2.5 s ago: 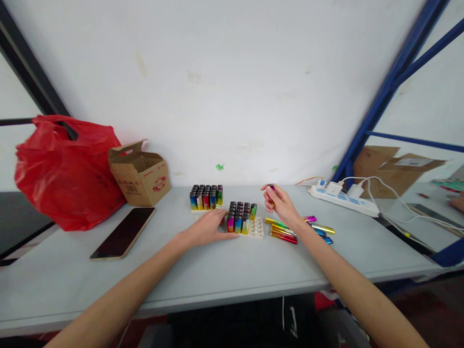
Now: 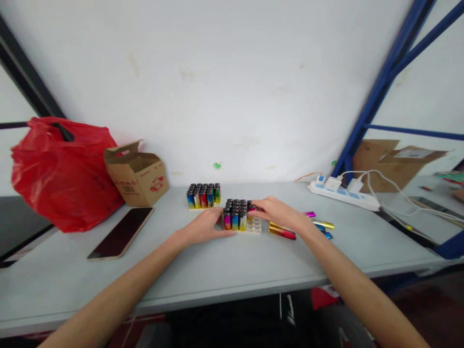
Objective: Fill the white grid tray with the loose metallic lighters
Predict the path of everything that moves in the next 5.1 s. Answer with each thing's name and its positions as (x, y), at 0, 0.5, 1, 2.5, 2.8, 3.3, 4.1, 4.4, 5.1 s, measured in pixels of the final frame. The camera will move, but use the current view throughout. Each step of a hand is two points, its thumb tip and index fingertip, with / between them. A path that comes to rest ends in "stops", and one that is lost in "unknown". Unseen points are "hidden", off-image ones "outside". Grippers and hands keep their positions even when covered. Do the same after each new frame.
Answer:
green and gold lighter: hidden hidden (282, 218) (267, 194) (268, 195) (271, 196) (252, 215) stops
right hand: (248, 214)/(257, 216) (248, 214)/(256, 216) (279, 217)/(280, 216) (262, 189)/(258, 195) (258, 192)/(263, 202) (260, 193)/(266, 204) (250, 214)/(254, 217) (248, 218)/(255, 221) (299, 227)/(292, 212)

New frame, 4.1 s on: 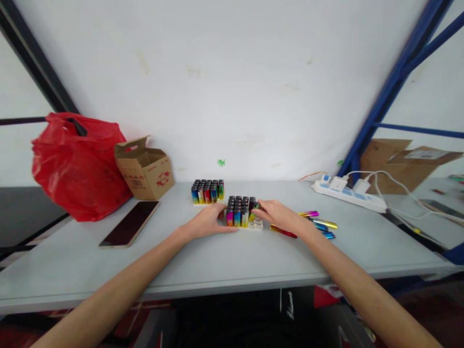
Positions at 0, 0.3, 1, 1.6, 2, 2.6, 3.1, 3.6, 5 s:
silver and gold lighter: (326, 222) (326, 222) (326, 222) (326, 222) (326, 222) (326, 222) (326, 222) (280, 195) (280, 188)
green and gold lighter: hidden hidden (298, 223) (274, 208) (269, 205) (265, 204) stops
silver and gold lighter: (283, 226) (283, 226) (283, 226) (277, 223) (277, 221) stops
red and gold lighter: (284, 232) (284, 232) (284, 232) (282, 231) (280, 228) (276, 222) stops
right hand: (252, 211)/(256, 214) (250, 215)/(257, 218) (301, 226)/(294, 210) (271, 216)/(270, 201) (266, 211)/(265, 201) (280, 194)/(276, 194) (289, 203)/(287, 201) (283, 195)/(283, 193) (275, 184)/(273, 191)

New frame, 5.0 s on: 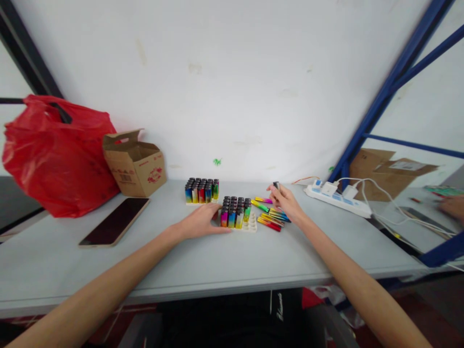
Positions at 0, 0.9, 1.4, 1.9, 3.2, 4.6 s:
silver and gold lighter: (276, 190) (266, 197) (249, 215) (247, 216) (247, 216) hidden
blue and gold lighter: (281, 214) hidden hidden (280, 210) (271, 200) (248, 219)
right hand: (271, 187)/(269, 193) (262, 194)/(264, 203) (244, 218)/(252, 220) (271, 202)/(272, 207) (267, 189)/(272, 206) (243, 222)/(250, 221)

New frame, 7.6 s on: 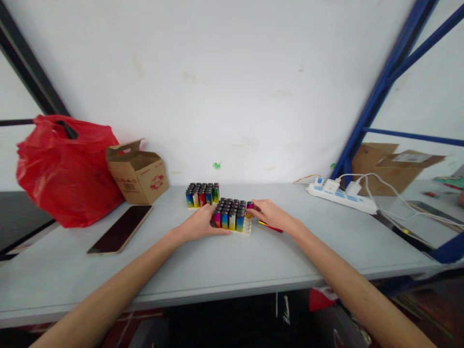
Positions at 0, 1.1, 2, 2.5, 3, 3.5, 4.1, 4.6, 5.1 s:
green and gold lighter: hidden (271, 188) (267, 194) (254, 210) (249, 213) stops
blue and gold lighter: hidden (282, 218) hidden hidden hidden (284, 217) (273, 193) (269, 194) (269, 196)
right hand: (246, 210)/(251, 215) (271, 180)/(270, 185) (257, 191)/(261, 203) (252, 206)/(260, 216) (250, 217)/(261, 222) (274, 216)/(278, 215) (266, 198)/(269, 190) (265, 191)/(264, 192) (265, 188)/(265, 200)

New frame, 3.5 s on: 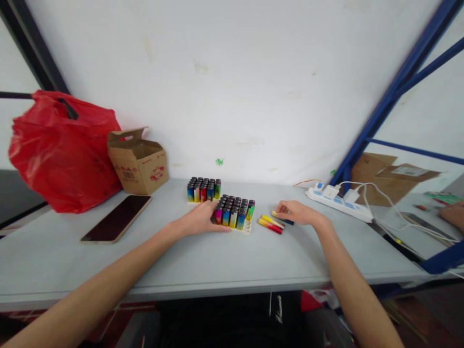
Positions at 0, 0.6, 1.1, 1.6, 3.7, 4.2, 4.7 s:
blue and gold lighter: (283, 218) (275, 193) (271, 194) (271, 196) (250, 214) stops
silver and gold lighter: (273, 221) (273, 221) (273, 221) (273, 221) (270, 219) (279, 202) (270, 194)
right hand: (274, 216)/(278, 215) (269, 198)/(271, 190) (268, 191)/(266, 192) (268, 188)/(267, 200) (264, 222)/(264, 218) (272, 203)/(272, 209) (266, 190)/(266, 190)

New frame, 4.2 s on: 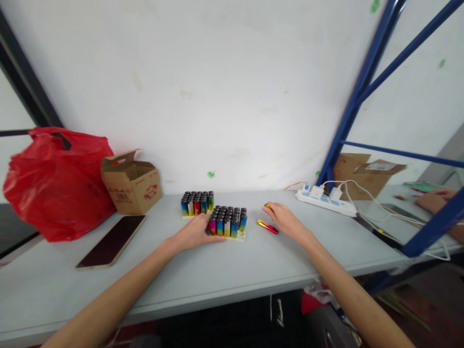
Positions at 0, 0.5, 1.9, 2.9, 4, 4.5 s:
silver and gold lighter: (270, 207) (260, 200) (257, 203) (243, 222) stops
red and gold lighter: (268, 227) (268, 227) (268, 227) (266, 228) (263, 204) (261, 206)
right hand: (263, 209)/(264, 215) (256, 197)/(257, 197) (252, 201)/(254, 209) (249, 221)/(258, 227) (255, 199)/(260, 210) (253, 203)/(256, 212)

